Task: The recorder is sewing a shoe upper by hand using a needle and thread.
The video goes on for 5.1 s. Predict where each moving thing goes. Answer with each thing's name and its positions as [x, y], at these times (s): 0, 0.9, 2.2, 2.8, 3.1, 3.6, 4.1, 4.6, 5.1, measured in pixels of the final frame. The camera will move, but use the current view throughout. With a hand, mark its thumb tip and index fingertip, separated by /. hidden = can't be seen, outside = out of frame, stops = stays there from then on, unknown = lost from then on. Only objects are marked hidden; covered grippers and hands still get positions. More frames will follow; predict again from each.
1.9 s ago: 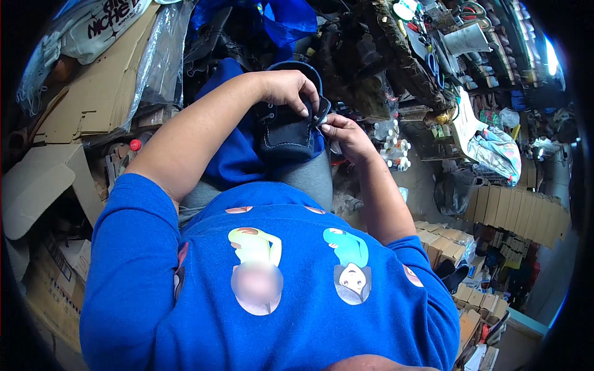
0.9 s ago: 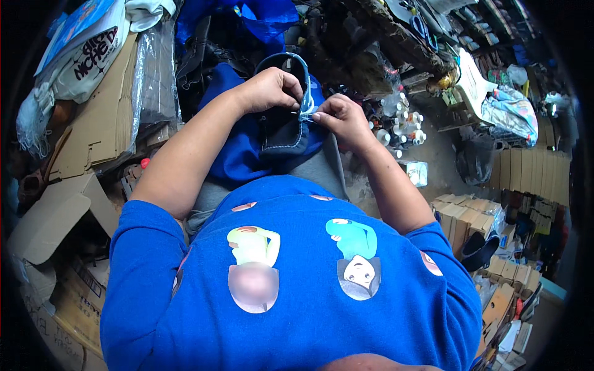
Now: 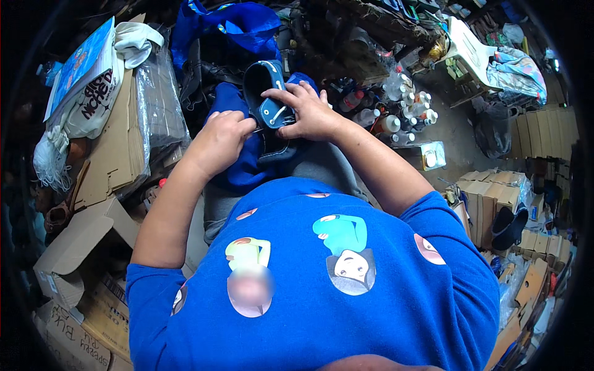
needle with white thread: [257, 129] [239, 130] [283, 113] [284, 116] [297, 117] [290, 113] [343, 127] [298, 110] [296, 115]
left hand: [245, 135]/[247, 131] [223, 133]/[227, 132] [269, 120]/[273, 112] [273, 121]/[277, 115] [280, 120]/[279, 113] [281, 117]/[280, 104] [278, 119]/[276, 108] [276, 123]/[268, 105] [273, 124]/[266, 110]
right hand: [282, 136]/[266, 95] [291, 134]/[276, 93] [302, 107]/[296, 93] [299, 106]/[292, 92] [305, 121]/[305, 113] [295, 110]/[295, 110] [387, 135]/[387, 142] [314, 111]/[305, 106] [308, 114]/[301, 108]

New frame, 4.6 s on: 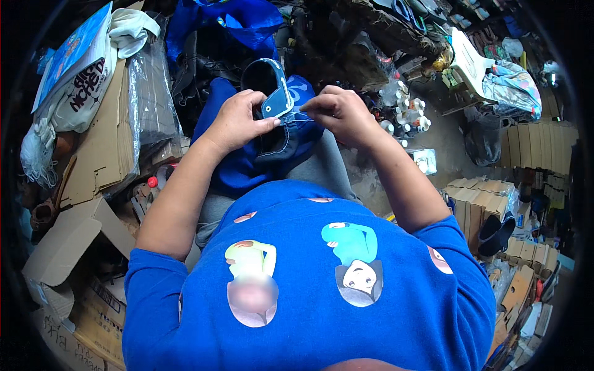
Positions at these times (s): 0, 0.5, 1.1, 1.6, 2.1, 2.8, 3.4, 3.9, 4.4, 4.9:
left hand: [274, 125]/[266, 106] [271, 126]/[264, 111] [283, 117]/[295, 104] [285, 114]/[294, 102] [286, 111]/[294, 103] [284, 113]/[296, 102] [283, 115]/[297, 103] [287, 113]/[297, 102] [291, 111]/[296, 102] [288, 116]/[296, 107]
right hand: [314, 115]/[306, 110] [308, 118]/[301, 111] [309, 116]/[304, 114] [310, 114]/[305, 112] [316, 123]/[312, 116] [314, 121]/[306, 115] [310, 121]/[305, 115] [317, 118]/[308, 113] [313, 117]/[306, 112] [314, 120]/[319, 118]

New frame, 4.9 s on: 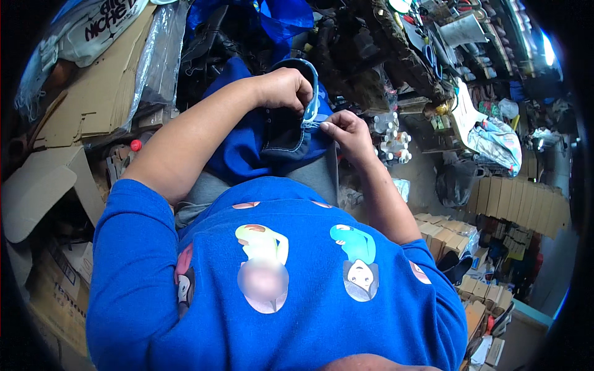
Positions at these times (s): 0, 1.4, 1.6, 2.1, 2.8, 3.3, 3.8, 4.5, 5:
needle with white thread: [314, 123] [221, 71] [201, 79] [313, 127] [371, 131] [305, 119] [307, 118] [288, 110] [215, 75]
left hand: [299, 115]/[308, 110] [134, 13]/[133, 16] [104, 24]/[109, 20] [295, 118]/[287, 104] [288, 116]/[286, 107] [286, 119]/[282, 111] [268, 117]/[294, 110] [287, 116]/[291, 111] [108, 60]/[110, 56]
right hand: [320, 127]/[324, 126] [288, 136]/[285, 91] [287, 135]/[291, 86] [322, 139]/[329, 135] [452, 137]/[452, 132] [318, 130]/[313, 120] [320, 130]/[315, 120] [295, 132]/[301, 92] [309, 127]/[317, 97]

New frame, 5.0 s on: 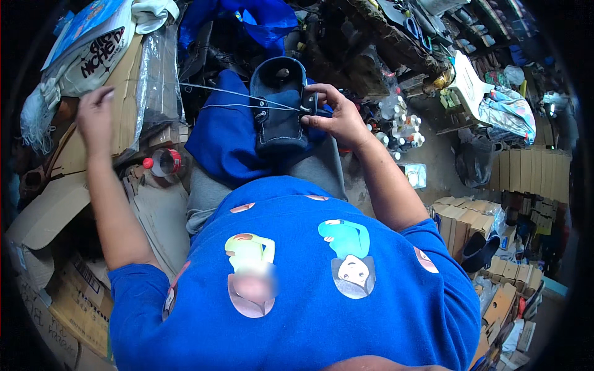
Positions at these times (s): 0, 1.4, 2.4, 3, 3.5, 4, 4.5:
needle with white thread: [209, 89] [319, 114] [273, 87] [290, 129] [282, 120] [297, 119] [291, 105]
left hand: [107, 93]/[108, 89] [289, 101]/[288, 93] [153, 74]/[155, 68] [267, 128]/[267, 115] [260, 107]/[233, 111] [260, 110]/[239, 115] [255, 102]/[232, 108]
right hand: [304, 122]/[307, 92] [350, 130]/[348, 122] [393, 117]/[389, 110] [324, 144]/[332, 127] [319, 139]/[321, 136] [367, 146]/[367, 141] [317, 113]/[323, 120]

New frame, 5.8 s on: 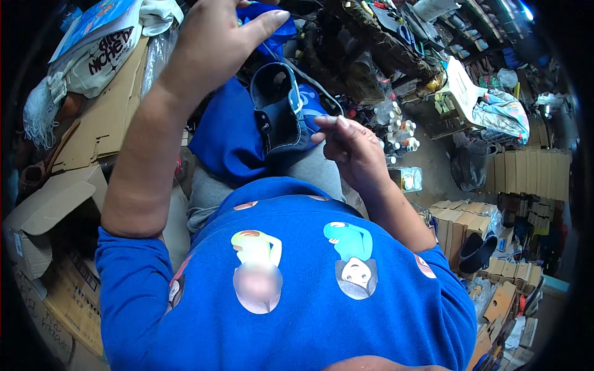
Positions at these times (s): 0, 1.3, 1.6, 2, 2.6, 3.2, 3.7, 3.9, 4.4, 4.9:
needle with white thread: [316, 85] [317, 139] [314, 138] [281, 119] [275, 105] [225, 107] [250, 112] [217, 112] stops
blue-handled scissors: [405, 32] [405, 32] [405, 32] [405, 32] [405, 32] [405, 32] [405, 32] [405, 32] [404, 32] [423, 26]
left hand: [294, 27]/[292, 23] [295, 145]/[306, 137] [300, 144]/[306, 139] [228, 98]/[206, 96] [210, 62]/[201, 78] [178, 103]/[172, 120] [219, 100]/[212, 86] [279, 129]/[280, 112] [276, 125]/[276, 119] [275, 125]/[275, 119]
right hand: [342, 120]/[317, 121] [322, 147]/[299, 159] [319, 150]/[299, 160] [330, 151]/[339, 167] [347, 180]/[345, 187] [286, 108]/[310, 98] [303, 116]/[306, 121] [314, 92]/[315, 92] [402, 38]/[416, 45] [422, 22]/[419, 30]

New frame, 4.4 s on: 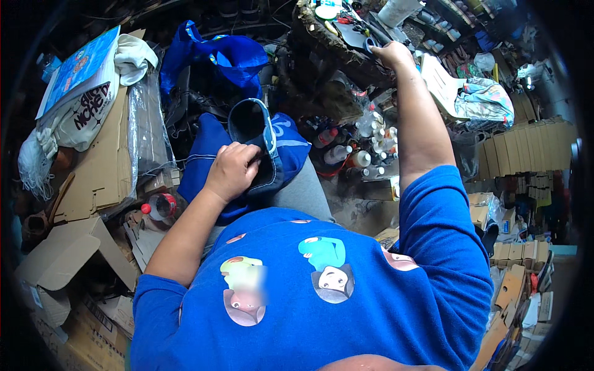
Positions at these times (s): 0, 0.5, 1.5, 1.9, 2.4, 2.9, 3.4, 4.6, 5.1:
needle with white thread: [197, 157] [198, 157] [193, 161] [193, 162] [195, 165] [191, 163] [247, 130] [249, 132] [245, 136]
blue-handled scissors: [370, 43] [386, 34] [302, 191] [282, 180] [322, 164] [365, 39] [362, 46] stops
left hand: [257, 162]/[256, 156] [256, 162]/[255, 156] [250, 162]/[249, 156] [253, 166]/[249, 165] [246, 170]/[245, 166] [246, 167]/[246, 163] [240, 137]/[244, 137] [238, 133]/[231, 137] [232, 129]/[238, 126]
right hand: [369, 48]/[384, 52] [386, 29]/[384, 37] [318, 208]/[322, 207] [292, 195]/[296, 196] [327, 172]/[321, 165] [367, 47]/[379, 52] [274, 129]/[264, 120] [273, 128]/[262, 132] [256, 135]/[253, 132]

